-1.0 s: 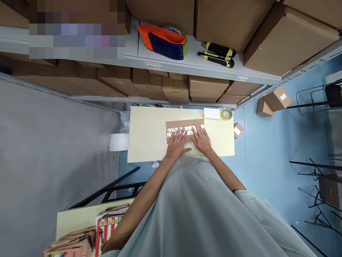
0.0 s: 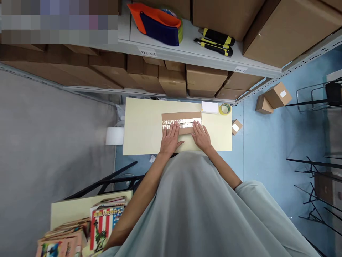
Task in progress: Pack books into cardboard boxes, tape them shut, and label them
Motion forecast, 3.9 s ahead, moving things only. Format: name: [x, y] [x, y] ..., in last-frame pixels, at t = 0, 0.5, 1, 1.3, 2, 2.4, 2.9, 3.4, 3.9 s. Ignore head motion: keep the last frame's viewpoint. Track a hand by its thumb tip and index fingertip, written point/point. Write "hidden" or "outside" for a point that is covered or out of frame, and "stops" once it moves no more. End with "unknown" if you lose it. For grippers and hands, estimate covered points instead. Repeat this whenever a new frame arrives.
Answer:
left hand: [183, 139]/[179, 124] [184, 138]/[179, 121] [181, 137]/[174, 120] [179, 137]/[178, 121] [174, 138]/[170, 123] [174, 136]/[172, 120] [173, 139]/[174, 123] [176, 138]/[178, 123] [172, 131]/[162, 119]
right hand: [191, 134]/[190, 123] [183, 131]/[182, 121] [189, 129]/[190, 119] [189, 130]/[190, 120] [190, 132]/[191, 122] [193, 127]/[194, 119] [191, 134]/[190, 124] [185, 134]/[184, 124] [196, 127]/[203, 118]

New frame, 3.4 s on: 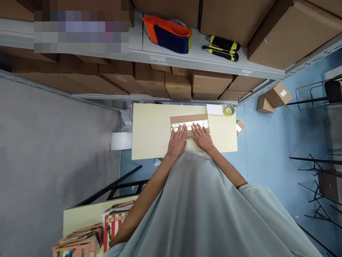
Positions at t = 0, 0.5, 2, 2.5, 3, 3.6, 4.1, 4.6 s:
small brown cardboard box: [190, 126] [189, 126] [189, 138] [192, 135] stops
left hand: [185, 141]/[186, 126] [181, 134]/[170, 123] [170, 145]/[173, 141] [173, 136]/[170, 131] [190, 143]/[188, 132] [195, 148]/[194, 135] [189, 147]/[189, 134] [180, 147]/[176, 133]
right hand: [193, 136]/[192, 127] [204, 129]/[209, 120] [203, 146]/[205, 140] [209, 135]/[211, 143] [198, 140]/[199, 131] [197, 146]/[195, 136] [197, 145]/[194, 135] [210, 145]/[211, 134]

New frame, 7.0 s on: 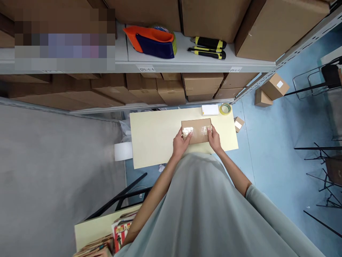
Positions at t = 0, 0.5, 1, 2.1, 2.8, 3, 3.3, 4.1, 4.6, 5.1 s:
small brown cardboard box: [197, 131] [190, 125] [191, 133] [196, 133] [200, 135] stops
left hand: [190, 132]/[186, 126] [185, 144]/[177, 134] [183, 148]/[180, 144] [182, 121]/[183, 118] [184, 145]/[183, 141] [184, 142]/[182, 140] [184, 139]/[181, 140] [204, 115]/[205, 106] [205, 112]/[206, 108] [204, 107]/[204, 104]
right hand: [208, 127]/[208, 122] [205, 138]/[203, 130] [203, 141]/[204, 137] [208, 141]/[206, 142] [212, 125]/[212, 124] [214, 127]/[213, 126] [214, 126]/[213, 123] [215, 112]/[212, 110] [214, 113]/[211, 111] [213, 115]/[211, 111]

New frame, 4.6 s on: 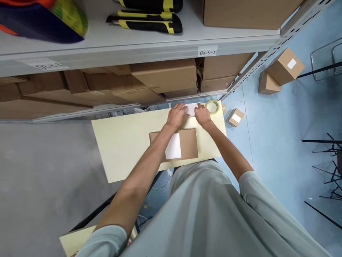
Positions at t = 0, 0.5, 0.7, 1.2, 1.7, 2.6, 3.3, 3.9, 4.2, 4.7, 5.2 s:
white adhesive label with yellow mark: hidden [190, 110] [191, 110] [193, 105] [209, 107] [220, 125] [145, 157] [125, 178] [125, 175] [128, 183] [127, 185]
left hand: [186, 114]/[188, 108] [183, 109]/[184, 103] [183, 108]/[185, 106] [188, 98]/[191, 106] [196, 116]/[200, 106] [198, 115]/[202, 107] [138, 174]/[153, 164] [89, 178]/[108, 168] [100, 192]/[122, 175] [100, 181]/[116, 173] [96, 178]/[101, 177]
right hand: [198, 114]/[195, 111] [197, 117]/[195, 111] [195, 118]/[194, 111] [189, 107]/[195, 103] [215, 104]/[214, 106] [227, 122]/[224, 127] [151, 176]/[151, 169] [131, 176]/[146, 171] [129, 181]/[150, 171] [130, 189]/[154, 179] [131, 191]/[154, 180]

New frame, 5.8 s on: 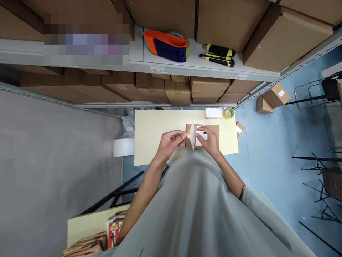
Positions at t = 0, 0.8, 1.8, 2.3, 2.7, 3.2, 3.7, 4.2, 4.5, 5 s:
white adhesive label with yellow mark: [191, 136] [192, 140] [177, 141] [167, 140] [171, 140] [176, 140] [194, 134] [205, 134] [209, 136] [209, 136]
white label backing paper: hidden [190, 139] [119, 133] [49, 118] hidden hidden hidden hidden hidden hidden
left hand: [188, 135]/[187, 138] [191, 141]/[189, 144] [111, 136]/[110, 138] [88, 126]/[61, 119] unknown
right hand: [193, 133]/[195, 132] [196, 141]/[196, 143] [184, 142]/[186, 145] [174, 140]/[178, 144] [176, 138]/[180, 142] [183, 138]/[186, 142] [202, 133]/[201, 137] [215, 134]/[212, 135] [215, 136]/[216, 140] [216, 138]/[217, 141]

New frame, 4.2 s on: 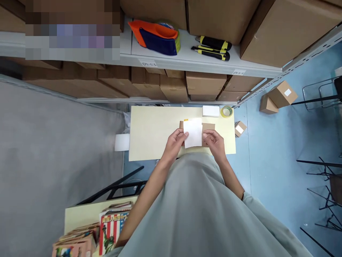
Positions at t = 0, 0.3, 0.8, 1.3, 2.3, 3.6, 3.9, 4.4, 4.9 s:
left hand: [190, 133]/[187, 135] [192, 135]/[192, 137] [193, 137]/[190, 136] [191, 140]/[188, 138] [191, 135]/[191, 137] [190, 133]/[191, 136] [190, 134]/[190, 136] [190, 134]/[191, 136] [190, 139]/[190, 136]
right hand: [202, 133]/[202, 134] [204, 136]/[207, 139] [205, 138]/[207, 141] [195, 147]/[194, 150] [203, 138]/[203, 140] stops

